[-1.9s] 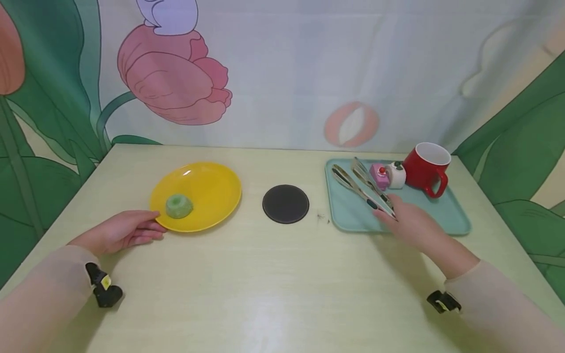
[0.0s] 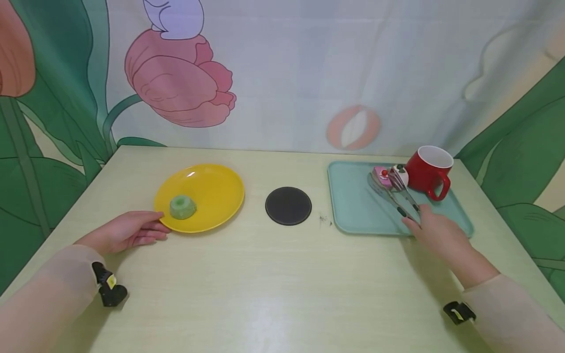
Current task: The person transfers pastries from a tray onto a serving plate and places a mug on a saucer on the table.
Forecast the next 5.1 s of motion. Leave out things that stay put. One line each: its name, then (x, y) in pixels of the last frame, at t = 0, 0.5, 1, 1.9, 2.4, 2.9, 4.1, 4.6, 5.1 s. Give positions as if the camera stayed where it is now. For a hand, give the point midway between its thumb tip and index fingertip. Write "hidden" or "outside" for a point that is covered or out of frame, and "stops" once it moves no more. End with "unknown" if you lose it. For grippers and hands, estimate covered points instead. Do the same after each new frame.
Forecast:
metal tongs: (395, 193) (392, 194) (392, 193) (394, 193) (395, 193) (391, 193) (379, 194) (372, 194) (363, 191)
pink cake slice with cherry: (382, 176) (382, 176) (381, 177) (378, 174) (377, 173) (372, 173) (357, 173) (350, 172) (341, 170)
right hand: (401, 213) (397, 212) (396, 216) (397, 214) (398, 212) (395, 211) (385, 211) (380, 213) (373, 210)

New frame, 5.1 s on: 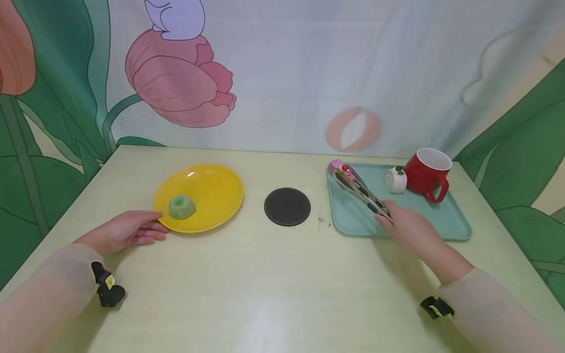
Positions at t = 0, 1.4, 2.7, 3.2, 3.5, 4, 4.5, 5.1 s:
metal tongs: (362, 192) (332, 192) (302, 188) (294, 186) (285, 185) (274, 184) (264, 183) (254, 182)
pink cake slice with cherry: (340, 172) (308, 171) (279, 169) (271, 168) (262, 167) (251, 168) (241, 167) (232, 169)
right hand: (371, 211) (345, 208) (319, 206) (311, 202) (304, 201) (294, 199) (284, 197) (276, 198)

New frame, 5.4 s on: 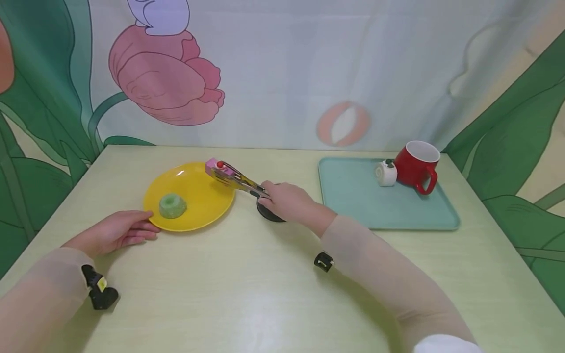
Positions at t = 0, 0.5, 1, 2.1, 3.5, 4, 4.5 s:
metal tongs: (239, 180) (234, 180) (226, 181) (215, 179) (210, 179) (213, 178) (221, 180)
pink cake slice with cherry: (216, 168) (211, 169) (205, 172) (197, 171) stops
right hand: (263, 194) (258, 193) (252, 194) (242, 193) (236, 190) (238, 190) (244, 193)

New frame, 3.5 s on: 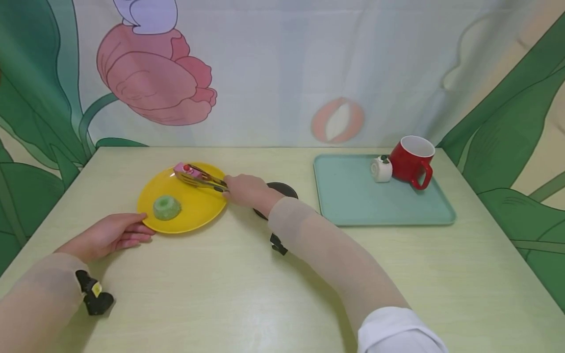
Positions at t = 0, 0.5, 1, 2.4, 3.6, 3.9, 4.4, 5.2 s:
metal tongs: (204, 179) (207, 179) (216, 180) (234, 188) (252, 189) (260, 189) (270, 187) (289, 185)
right hand: (230, 189) (232, 189) (239, 193) (258, 200) (273, 200) (280, 198) (290, 200) (306, 195)

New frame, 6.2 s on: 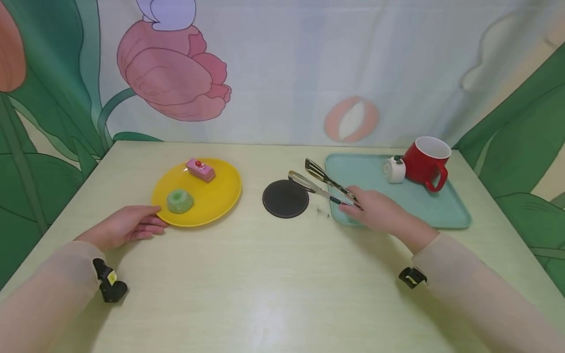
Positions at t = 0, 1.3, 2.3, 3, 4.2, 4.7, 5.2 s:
metal tongs: (324, 185) (358, 187) (375, 187) (382, 188) (402, 192) (411, 194) (420, 200)
right hand: (339, 200) (366, 204) (380, 204) (387, 205) (404, 209) (412, 213) (420, 220)

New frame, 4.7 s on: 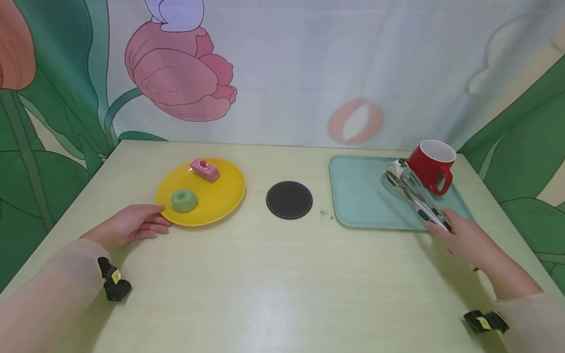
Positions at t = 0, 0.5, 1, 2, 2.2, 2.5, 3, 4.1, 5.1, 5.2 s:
metal tongs: (416, 197) (425, 203) (423, 205) (416, 194) (414, 192) (412, 190) (410, 189) (409, 188) (397, 193) (396, 193)
white roll cake: (399, 170) (399, 170) (399, 170) (399, 170) (399, 170) (399, 170) (400, 172) (394, 171) (378, 174) (376, 174)
right hand: (416, 216) (424, 223) (426, 220) (417, 212) (414, 209) (414, 206) (411, 206) (411, 203) (396, 213) (394, 214)

